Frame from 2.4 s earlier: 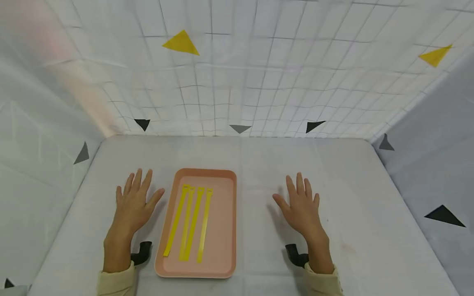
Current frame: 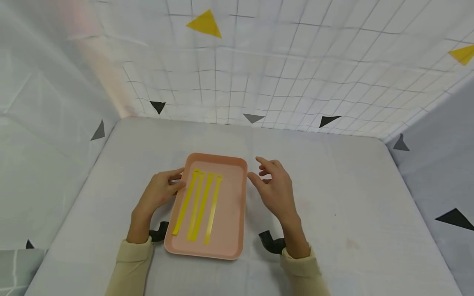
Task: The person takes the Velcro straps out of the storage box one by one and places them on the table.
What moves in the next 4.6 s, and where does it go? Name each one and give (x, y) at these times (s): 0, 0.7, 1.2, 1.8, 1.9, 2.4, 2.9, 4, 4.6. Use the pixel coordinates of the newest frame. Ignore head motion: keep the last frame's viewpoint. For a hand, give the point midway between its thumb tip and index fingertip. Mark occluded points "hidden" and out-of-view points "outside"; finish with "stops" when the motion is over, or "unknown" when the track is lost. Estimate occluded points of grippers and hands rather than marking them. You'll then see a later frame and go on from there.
right hand: (256, 166) (238, 165) (234, 164) (229, 165) (229, 165) (228, 165) (225, 167) (223, 175) (226, 184)

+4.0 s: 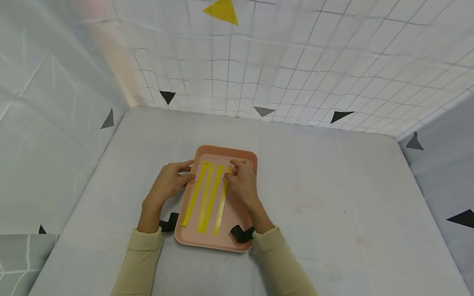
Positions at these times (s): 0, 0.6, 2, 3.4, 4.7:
yellow Velcro strap: (223, 201) (223, 202) (220, 197) (226, 197) (238, 194)
right hand: (232, 168) (235, 177) (233, 170) (235, 165) (244, 161)

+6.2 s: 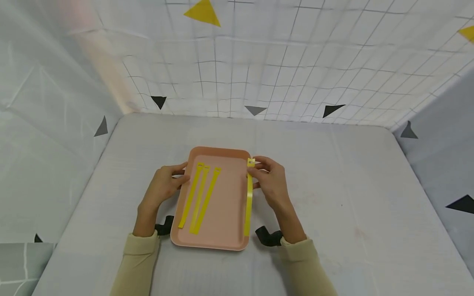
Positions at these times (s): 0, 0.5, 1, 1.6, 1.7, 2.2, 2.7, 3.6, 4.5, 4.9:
yellow Velcro strap: (250, 197) (260, 200) (264, 202) (266, 205) stops
right hand: (254, 163) (264, 167) (268, 171) (270, 177) (271, 177) (273, 177) (274, 178) (278, 177) (278, 167) (274, 164)

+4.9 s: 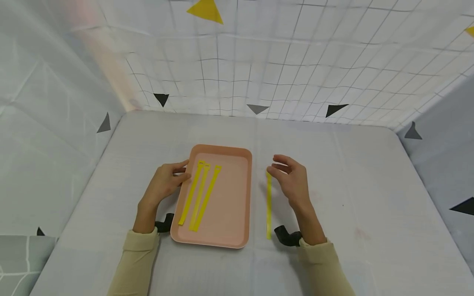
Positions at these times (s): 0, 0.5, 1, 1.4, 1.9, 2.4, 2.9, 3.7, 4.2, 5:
right hand: (275, 163) (273, 161) (267, 160) (265, 158) (258, 158) (252, 158) (246, 157) (237, 156) (232, 157) (224, 166)

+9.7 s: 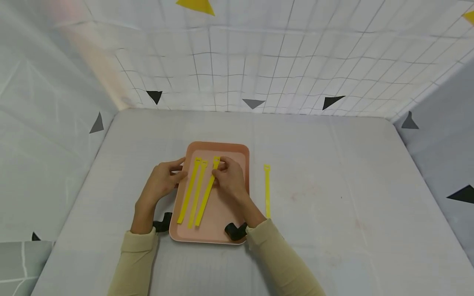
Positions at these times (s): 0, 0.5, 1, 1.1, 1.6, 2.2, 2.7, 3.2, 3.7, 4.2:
yellow Velcro strap: (207, 192) (207, 191) (210, 189) (211, 188) (213, 186) (219, 187) (222, 188) (227, 186) (231, 185) (238, 185)
right hand: (219, 165) (217, 164) (219, 159) (220, 158) (221, 155) (227, 156) (229, 157) (233, 156) (237, 156) (245, 156)

